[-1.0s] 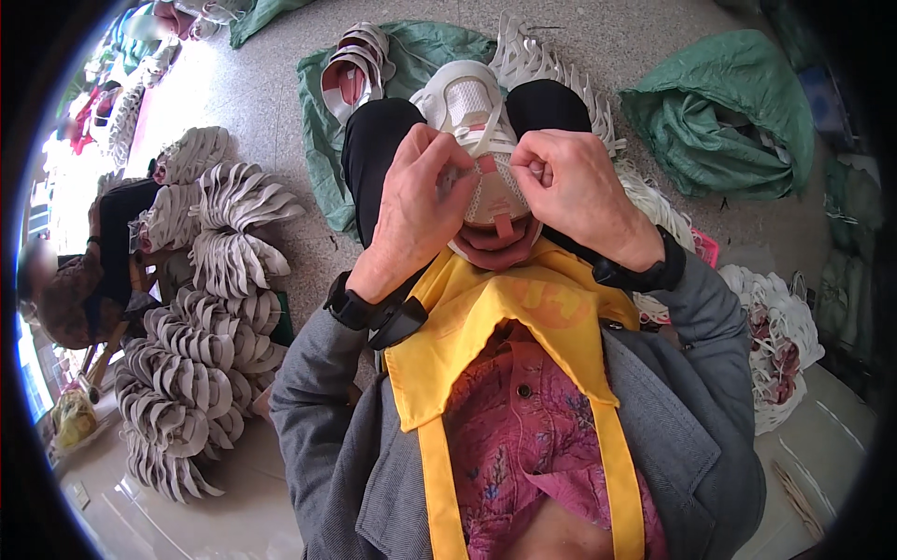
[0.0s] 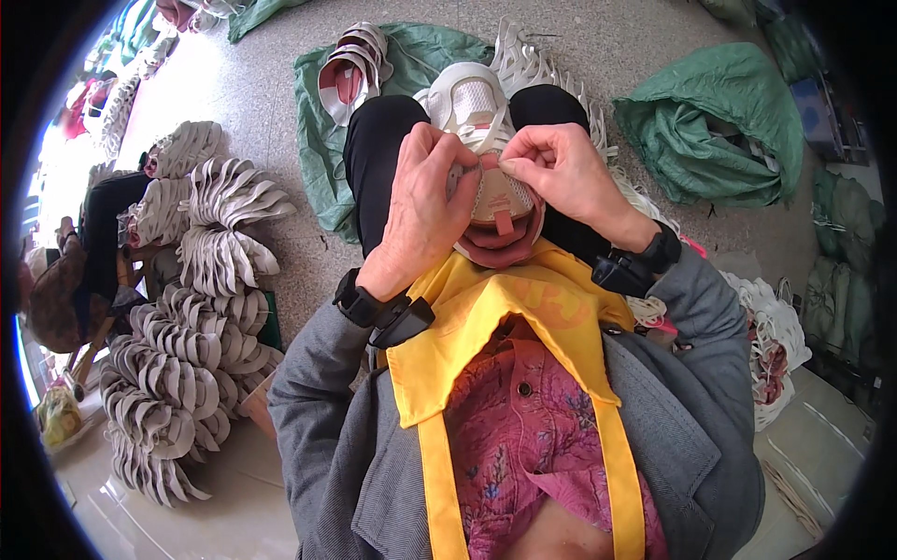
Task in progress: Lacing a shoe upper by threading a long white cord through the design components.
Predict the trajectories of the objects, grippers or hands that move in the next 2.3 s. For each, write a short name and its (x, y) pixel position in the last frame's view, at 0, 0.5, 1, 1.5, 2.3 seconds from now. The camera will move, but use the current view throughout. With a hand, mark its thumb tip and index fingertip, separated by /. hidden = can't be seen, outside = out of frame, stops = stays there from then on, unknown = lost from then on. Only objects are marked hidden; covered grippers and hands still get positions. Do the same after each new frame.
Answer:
white shoelace: (485, 143) (481, 142) (473, 155) (428, 173) (481, 150)
left hand: (469, 175)/(466, 159) (466, 172)/(466, 159) (353, 160)/(342, 168) (215, 267)/(211, 266) (427, 188)/(418, 190)
right hand: (504, 162)/(506, 166) (498, 159)/(499, 160) (549, 132)/(547, 127) (496, 138)/(491, 126) (548, 145)/(547, 136)

